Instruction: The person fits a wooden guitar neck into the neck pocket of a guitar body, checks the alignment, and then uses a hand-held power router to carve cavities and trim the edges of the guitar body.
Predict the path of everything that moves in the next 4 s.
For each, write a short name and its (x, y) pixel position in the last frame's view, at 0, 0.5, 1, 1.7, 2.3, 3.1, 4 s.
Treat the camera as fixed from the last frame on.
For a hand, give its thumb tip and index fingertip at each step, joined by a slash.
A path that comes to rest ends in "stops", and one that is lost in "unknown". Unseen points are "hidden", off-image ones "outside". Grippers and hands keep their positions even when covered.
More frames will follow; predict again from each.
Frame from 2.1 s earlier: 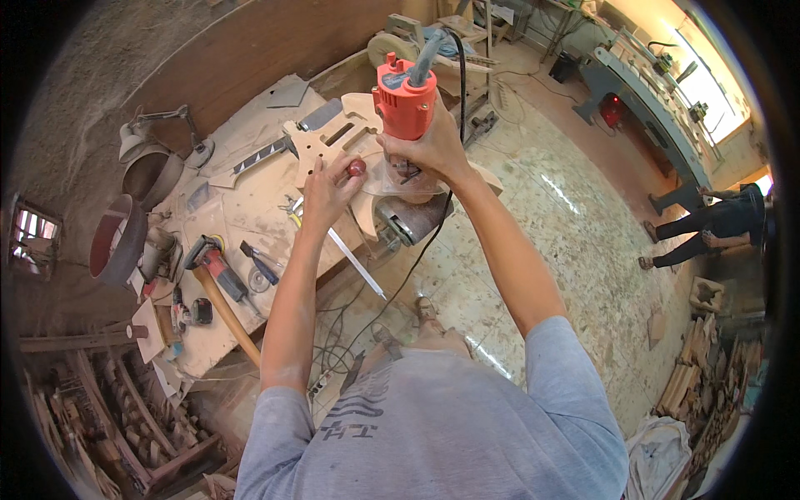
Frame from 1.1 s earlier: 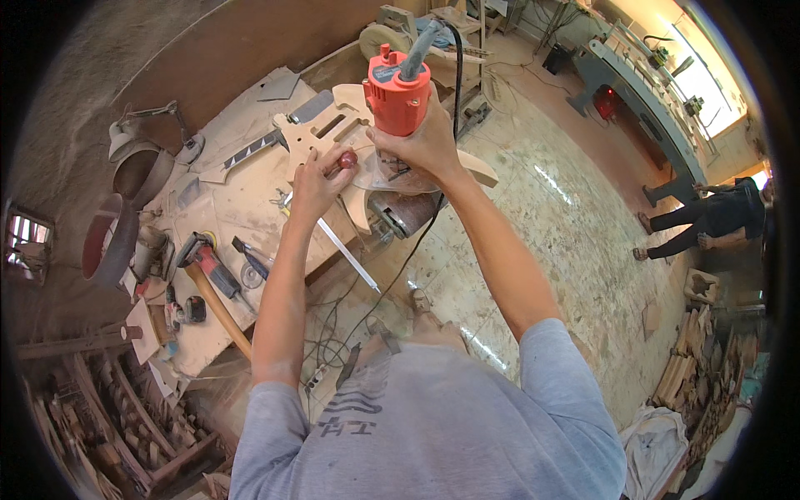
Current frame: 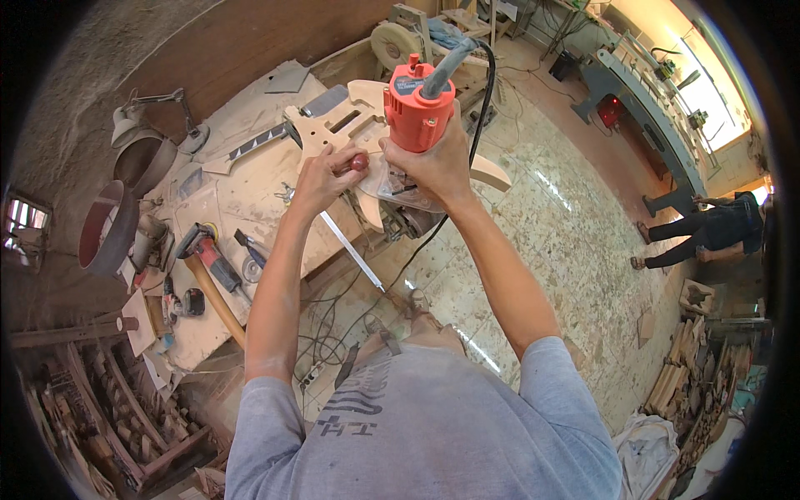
orange hand-held power router: (416, 130) (416, 129) (416, 127) (436, 130) (439, 138) (440, 138) (432, 114)
left hand: (363, 173)/(364, 152) (362, 173)/(364, 152) (363, 173)/(364, 153) (376, 173)/(373, 154) (379, 178)/(378, 157) (380, 178)/(378, 158) (378, 166)/(374, 146)
right hand: (382, 142)/(425, 100) (382, 142)/(425, 100) (382, 141)/(425, 101) (405, 141)/(439, 95) (403, 152)/(442, 103) (405, 152)/(441, 105) (408, 129)/(429, 87)

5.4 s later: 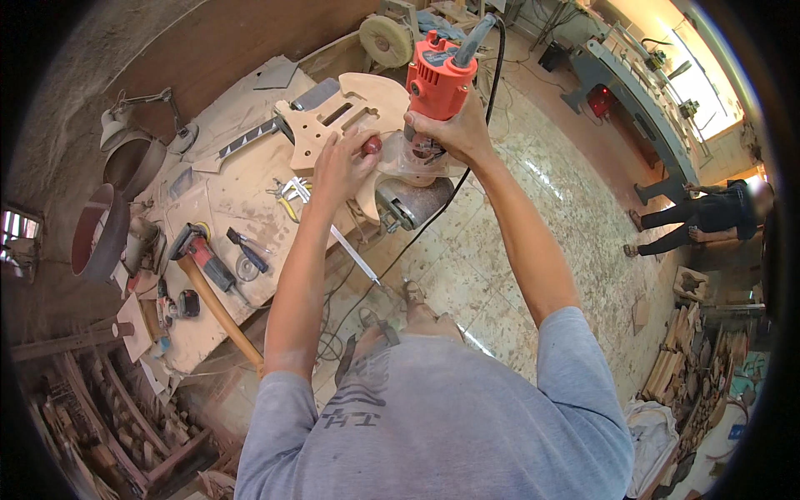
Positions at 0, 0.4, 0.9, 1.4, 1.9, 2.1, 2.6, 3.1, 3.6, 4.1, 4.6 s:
orange hand-held power router: (435, 105) (443, 116) (446, 133) (429, 127) (451, 120) (449, 112) (453, 131) (456, 120) (462, 127) (466, 133) (464, 120)
left hand: (380, 155)/(377, 136) (379, 161)/(383, 141) (377, 169)/(384, 147) (366, 163)/(374, 144) (384, 162)/(385, 140) (384, 160)/(385, 138) (385, 169)/(389, 147) (387, 165)/(389, 145) stops
right hand: (408, 123)/(430, 72) (409, 131)/(436, 87) (407, 139)/(446, 93) (389, 136)/(430, 94) (417, 131)/(443, 94) (418, 122)/(439, 92) (418, 137)/(452, 98) (424, 130)/(446, 99) (431, 133)/(454, 101) (430, 144)/(450, 106) (430, 131)/(446, 101)

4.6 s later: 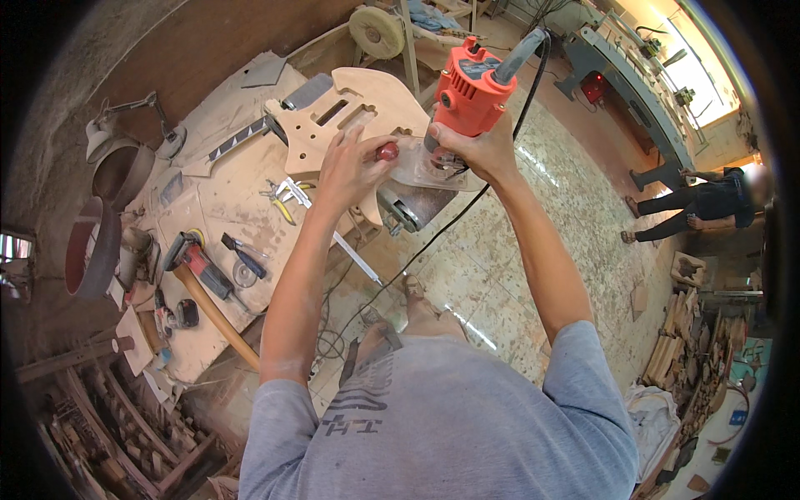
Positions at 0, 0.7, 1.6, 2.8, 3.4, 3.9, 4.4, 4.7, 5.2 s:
orange hand-held power router: (466, 116) (433, 99) (432, 106) (470, 133) (631, 220) (617, 204) (558, 155) (452, 123) (449, 124)
left hand: (391, 163)/(391, 141) (374, 154)/(371, 132) (368, 161)/(372, 137) (384, 189)/(389, 159) (419, 203)/(421, 172) (421, 198)/(421, 187) (383, 177)/(374, 156) (389, 179)/(380, 150) (388, 171)/(380, 149)
right hand: (432, 130)/(447, 97) (407, 114)/(428, 71) (407, 123)/(428, 81) (437, 146)/(457, 109) (627, 207)/(629, 185) (610, 193)/(620, 173) (526, 157)/(541, 130) (431, 136)/(470, 94) (420, 138)/(456, 93)

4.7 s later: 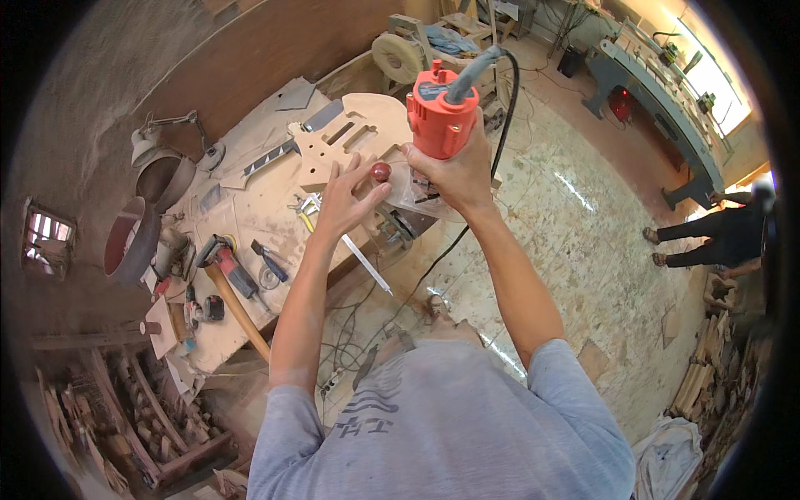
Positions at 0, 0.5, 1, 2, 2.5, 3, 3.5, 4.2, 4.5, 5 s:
orange hand-held power router: (438, 137) (438, 139) (425, 141) (437, 138) (425, 146) (416, 142) (415, 140) (444, 138) (444, 146) (450, 134)
left hand: (388, 191)/(382, 166) (391, 185)/(385, 166) (380, 186)/(380, 171) (386, 183)/(384, 168) (378, 186)/(377, 170) (371, 183)/(370, 165) (370, 182)/(367, 160) (391, 183)/(384, 164) (388, 184)/(386, 168) (397, 181)/(393, 165)
right hand: (406, 148)/(444, 108) (402, 151)/(436, 109) (390, 153)/(427, 111) (402, 150)/(436, 106) (387, 156)/(428, 112) (378, 155)/(417, 111) (377, 154)/(415, 111) (405, 146)/(437, 103) (402, 156)/(439, 110) (417, 144)/(440, 110)

